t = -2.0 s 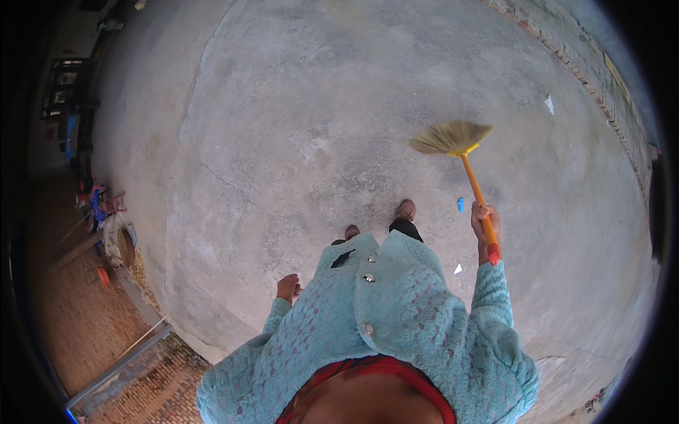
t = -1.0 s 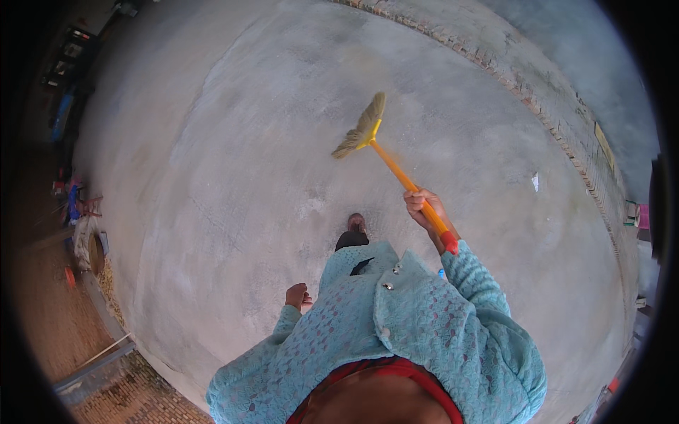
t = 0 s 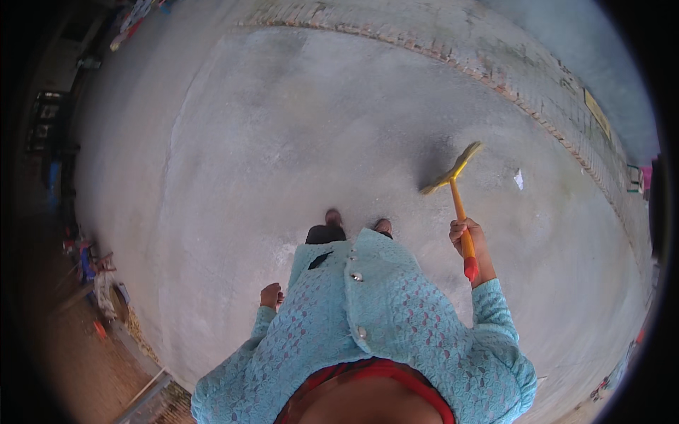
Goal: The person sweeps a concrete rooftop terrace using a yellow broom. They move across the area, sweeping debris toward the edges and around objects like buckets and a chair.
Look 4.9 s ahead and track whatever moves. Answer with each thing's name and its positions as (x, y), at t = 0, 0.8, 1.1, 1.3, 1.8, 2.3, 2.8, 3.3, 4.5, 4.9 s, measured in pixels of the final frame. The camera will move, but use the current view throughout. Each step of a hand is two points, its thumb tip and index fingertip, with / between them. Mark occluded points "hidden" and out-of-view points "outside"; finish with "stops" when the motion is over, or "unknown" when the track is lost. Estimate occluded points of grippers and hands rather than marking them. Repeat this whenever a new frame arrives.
yellow broom with orange handle: (456, 195) (344, 111) (406, 107) (404, 90) (346, 55) (472, 94) (454, 103) (405, 118) (512, 151) (552, 152)
left hand: (278, 288)/(280, 289) (264, 200)/(267, 200) (284, 215)/(287, 215) (284, 200)/(285, 199) (277, 221)/(279, 219) (286, 186)/(288, 183) (283, 166)/(286, 165) (268, 180)/(269, 178) (340, 112)/(341, 113) (388, 90)/(387, 93)
right hand: (461, 221)/(459, 219) (372, 132)/(368, 130) (436, 133)/(431, 130) (436, 129)/(430, 119) (365, 69)/(362, 71) (489, 118)/(485, 117) (467, 146)/(465, 139) (422, 149)/(418, 145) (517, 187)/(514, 181) (548, 177)/(550, 175)

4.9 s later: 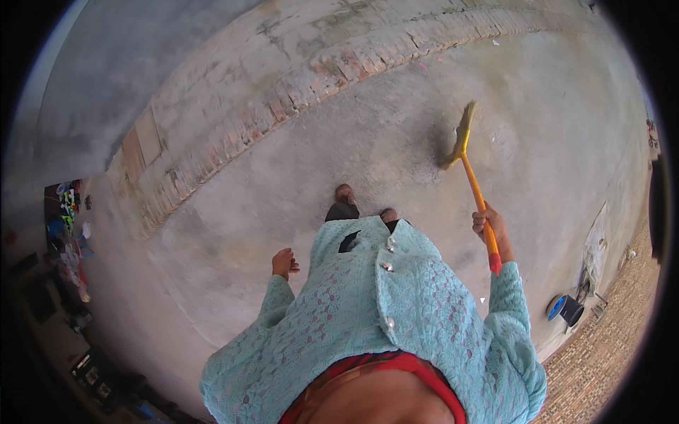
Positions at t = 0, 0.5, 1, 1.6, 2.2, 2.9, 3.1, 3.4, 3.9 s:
yellow broom with orange handle: (469, 172) (383, 156) (479, 97) (495, 81) (529, 86) (538, 77) (551, 62) (534, 28) (552, 64)
left hand: (291, 253)/(292, 249) (288, 236)/(288, 229) (303, 222)/(302, 216) (323, 157)/(324, 155) (327, 148)/(325, 144) (353, 128)/(349, 126) (360, 134)/(355, 132) (354, 128)/(349, 125) (354, 122)/(350, 118)
right hand: (480, 213)/(481, 200) (428, 181)/(417, 178) (505, 119)/(500, 118) (521, 134)/(517, 130) (542, 127)/(537, 121) (547, 101)/(543, 99) (550, 90)/(548, 87) (542, 58)/(536, 55) (548, 82)/(547, 84)

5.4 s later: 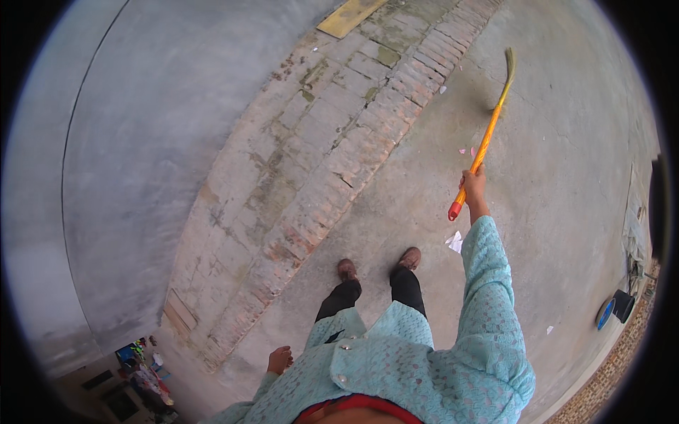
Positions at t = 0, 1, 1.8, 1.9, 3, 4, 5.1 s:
yellow broom with orange handle: (491, 127) (475, 125) (469, 160) (459, 166) (481, 225) (515, 285) (521, 204)
left hand: (290, 354)/(291, 349) (295, 348)/(296, 343) (300, 337)/(300, 331) (299, 335)/(299, 330) (304, 291)/(305, 285) (346, 197)/(346, 197) (350, 162)/(351, 162)
right hand: (465, 171)/(472, 164) (457, 178)/(467, 164) (460, 224)/(467, 206) (456, 231)/(461, 213) (485, 275)/(486, 260) (502, 311)/(503, 310) (517, 230)/(515, 229)

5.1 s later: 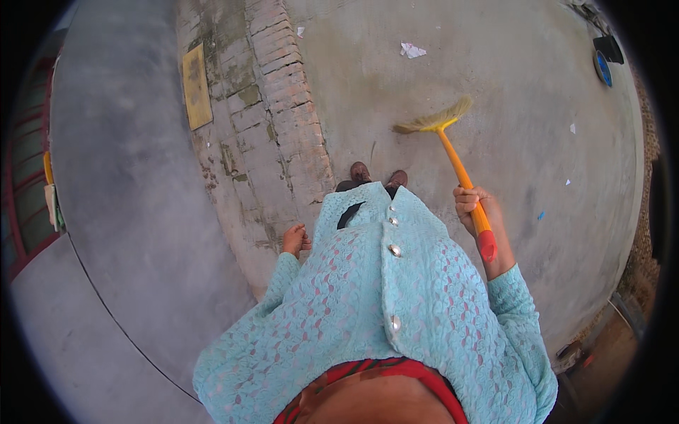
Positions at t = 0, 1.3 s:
yellow broom with orange handle: (452, 155) (515, 221)
left hand: (303, 229)/(303, 223) (319, 193)/(320, 190)
right hand: (466, 189)/(465, 185) (518, 216)/(519, 218)

